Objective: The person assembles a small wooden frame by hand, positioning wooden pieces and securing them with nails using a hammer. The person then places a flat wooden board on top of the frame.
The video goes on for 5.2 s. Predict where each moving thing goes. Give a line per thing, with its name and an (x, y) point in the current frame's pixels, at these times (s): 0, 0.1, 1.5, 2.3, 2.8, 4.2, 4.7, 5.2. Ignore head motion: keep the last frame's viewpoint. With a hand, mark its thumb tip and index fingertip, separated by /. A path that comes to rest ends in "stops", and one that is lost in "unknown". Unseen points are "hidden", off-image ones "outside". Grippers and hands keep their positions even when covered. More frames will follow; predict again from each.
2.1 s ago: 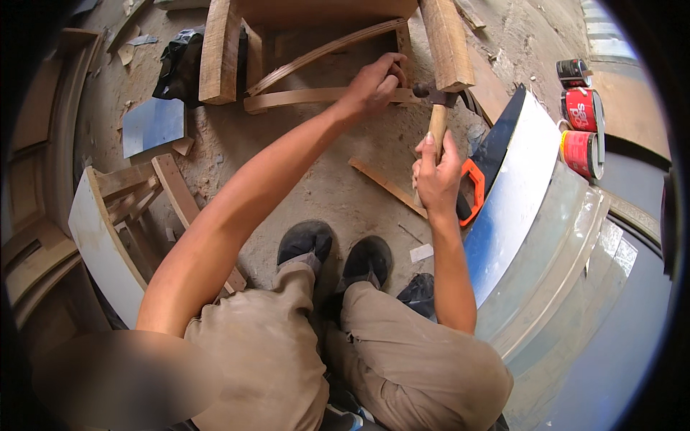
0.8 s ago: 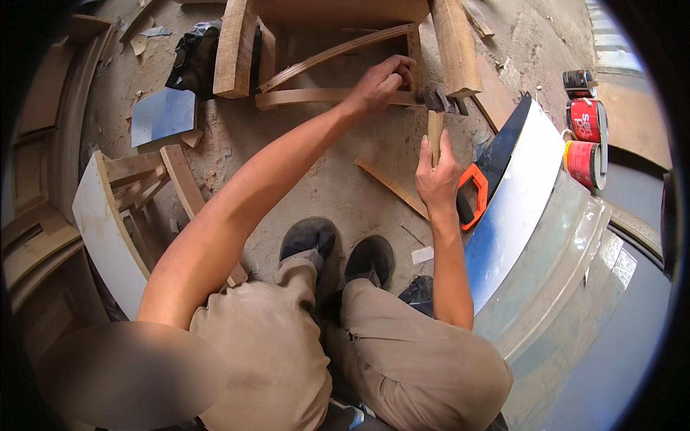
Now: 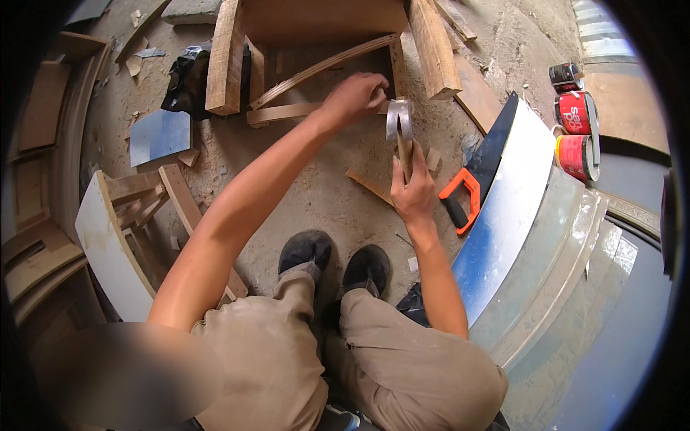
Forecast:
claw hammer with wooden handle: (403, 142) (408, 145) (400, 134) (401, 132) (402, 131) (407, 180) (426, 140) (437, 132)
left hand: (383, 89)/(382, 86) (384, 103)/(366, 106) (382, 108)/(365, 111) (372, 110)/(363, 110) (371, 113)/(366, 110) (377, 81)/(375, 88) (387, 105)/(375, 108) (386, 105)/(373, 110)
right hand: (398, 159)/(415, 139) (399, 163)/(417, 145) (394, 155)/(415, 128) (393, 159)/(414, 134) (393, 160)/(416, 133) (397, 201)/(398, 189) (424, 158)/(415, 153) (425, 148)/(421, 142)

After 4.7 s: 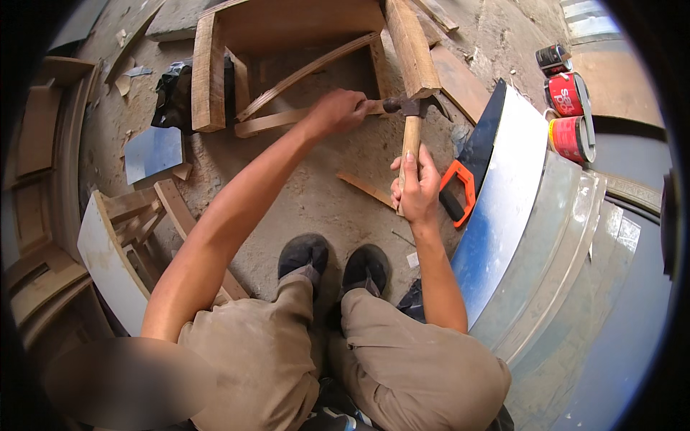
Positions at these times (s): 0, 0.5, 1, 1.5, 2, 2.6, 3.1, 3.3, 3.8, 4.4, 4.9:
claw hammer with wooden handle: (412, 135) (423, 126) (395, 132) (415, 135) (409, 124) (410, 125) (404, 129) (408, 130) (406, 127) (419, 134) (413, 170)
left hand: (372, 104)/(361, 108) (372, 104)/(360, 110) (371, 86)/(375, 87) (412, 23)/(411, 45) (423, 26)/(403, 45) (424, 37)/(408, 55) (387, 35)/(399, 59) (390, 72)/(408, 86) (397, 80)/(407, 85) (369, 95)/(364, 97) (376, 115)/(355, 118)
right hand: (412, 153)/(402, 149) (412, 144)/(408, 138) (390, 160)/(406, 143) (404, 165)/(415, 152) (403, 153)/(413, 139) (404, 149)/(413, 136) (400, 154)/(410, 138) (400, 156)/(409, 139) (402, 160)/(414, 142) (408, 157)/(417, 154) (400, 190)/(413, 181)

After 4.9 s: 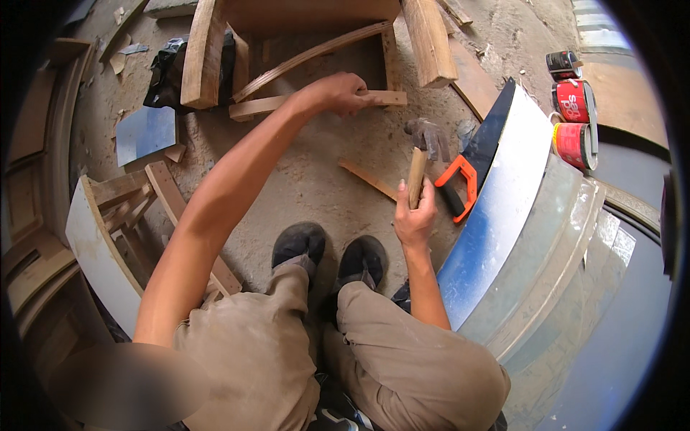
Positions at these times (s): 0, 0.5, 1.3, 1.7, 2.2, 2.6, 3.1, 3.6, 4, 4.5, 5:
claw hammer with wooden handle: (418, 164) (442, 144) (457, 154) (450, 149) (454, 130) (451, 133) (457, 128) (452, 129) (454, 130) (439, 156) (426, 156)
wooden frame with diagonal brace: (315, 51) (315, 20) (343, 61) (342, 71) (345, 68) (345, 69) (347, 70) (347, 71) (344, 70) (342, 72) (347, 67)
left hand: (384, 104)/(360, 106) (387, 71)/(364, 64) (415, 111)/(402, 107) (387, 123)/(380, 101) (388, 122)/(385, 104) (383, 123)/(385, 105) (385, 122)/(383, 104) (380, 123)/(382, 104) (380, 124)/(382, 103) (359, 146)/(367, 114) (337, 205)/(335, 203)
right hand: (403, 183)/(417, 174) (434, 166)/(444, 157) (432, 177)/(450, 165) (434, 164)/(443, 165) (438, 147)/(450, 146) (438, 150)/(447, 155) (439, 148)/(451, 152) (440, 147)/(450, 153) (437, 149)/(445, 152) (431, 171)/(444, 169) (339, 155)/(334, 135)

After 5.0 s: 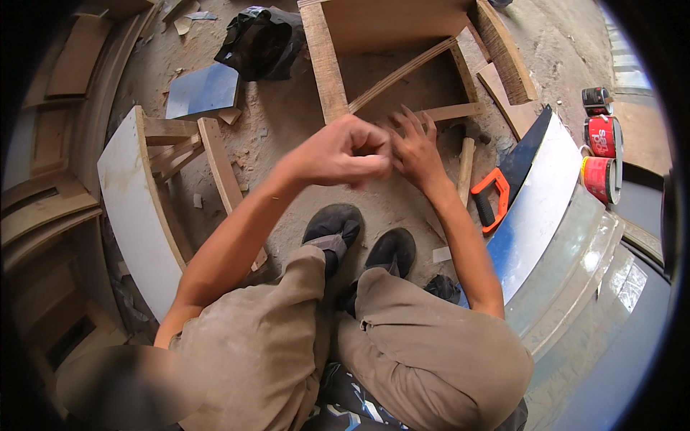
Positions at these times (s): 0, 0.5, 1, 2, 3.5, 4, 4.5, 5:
wooden frame with diagonal brace: (408, 65) (403, 70) (402, 65) (405, 49) stops
left hand: (387, 179)/(384, 179) (347, 138)/(335, 115) (338, 126)/(333, 98) (360, 159)/(359, 154) (270, 70)/(266, 57) (270, 62)/(269, 51) (275, 55)/(267, 52) (268, 52)/(262, 52)
right hand: (387, 146)/(385, 125) (375, 130)/(378, 118) (368, 122)/(373, 110) (403, 168)/(411, 151) (429, 83)/(432, 80) (379, 105)/(382, 102) (374, 123)/(378, 121) (370, 129)/(373, 126)

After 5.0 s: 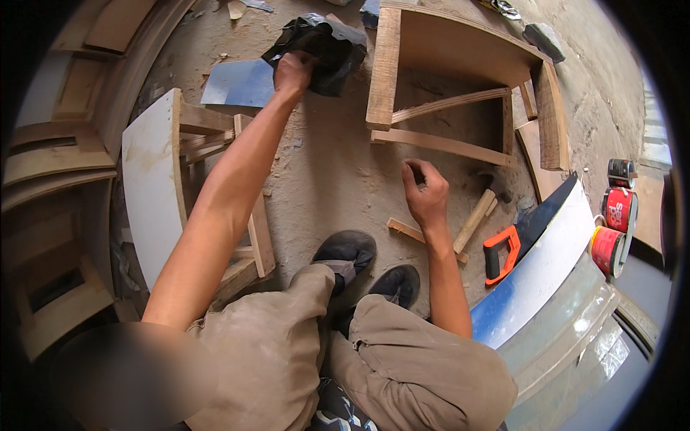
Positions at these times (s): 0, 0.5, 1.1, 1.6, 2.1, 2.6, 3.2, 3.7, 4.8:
small metal nail: hidden hidden (451, 133) (407, 134) (389, 130) (435, 128) hidden hidden (503, 195)
left hand: (319, 60)/(313, 58) (333, 1)/(345, 11) (447, 134)/(454, 143) (371, 146)/(361, 129) (377, 139)/(374, 118) (372, 142)/(366, 130) (368, 141)/(366, 123) (369, 139)/(368, 122) (358, 134)/(353, 120)
right hand: (406, 166)/(409, 163) (446, 133)/(458, 110) (466, 131)/(465, 118) (406, 136)/(411, 131) (389, 129)/(391, 125) (441, 129)/(442, 129) (516, 166)/(516, 170) (514, 165)/(516, 168) (517, 183)/(515, 183)

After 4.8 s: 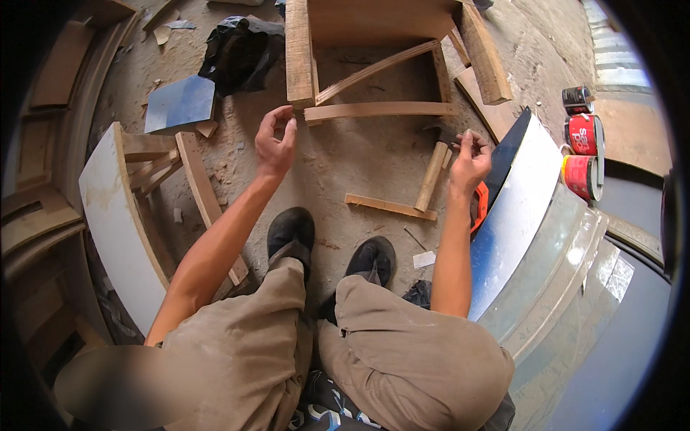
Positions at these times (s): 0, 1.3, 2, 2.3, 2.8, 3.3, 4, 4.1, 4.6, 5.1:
claw hammer with wooden handle: (434, 165) (434, 165) (434, 165) (434, 165) (434, 165) (438, 161) (398, 163) (371, 149) (364, 99) (360, 107)
small metal nail: (457, 145) (322, 111) (320, 112) (319, 112) (321, 114) hidden hidden hidden hidden hidden
left hand: (296, 120)/(289, 108) (311, 124)/(310, 106) (316, 119)/(310, 108) (317, 118)/(316, 105) (317, 116)/(316, 107) (316, 116)/(316, 106) (316, 117)/(315, 109) (314, 117)/(314, 110) (314, 116)/(314, 108) (291, 107)/(292, 99)
right hand: (468, 130)/(466, 131) (325, 111)/(325, 106) (326, 114)/(326, 108) (326, 115)/(325, 109) (328, 116)/(324, 107) (429, 152)/(457, 144) (382, 180)/(384, 171) (364, 173)/(370, 166) (350, 113)/(358, 105) (349, 121)/(360, 112)

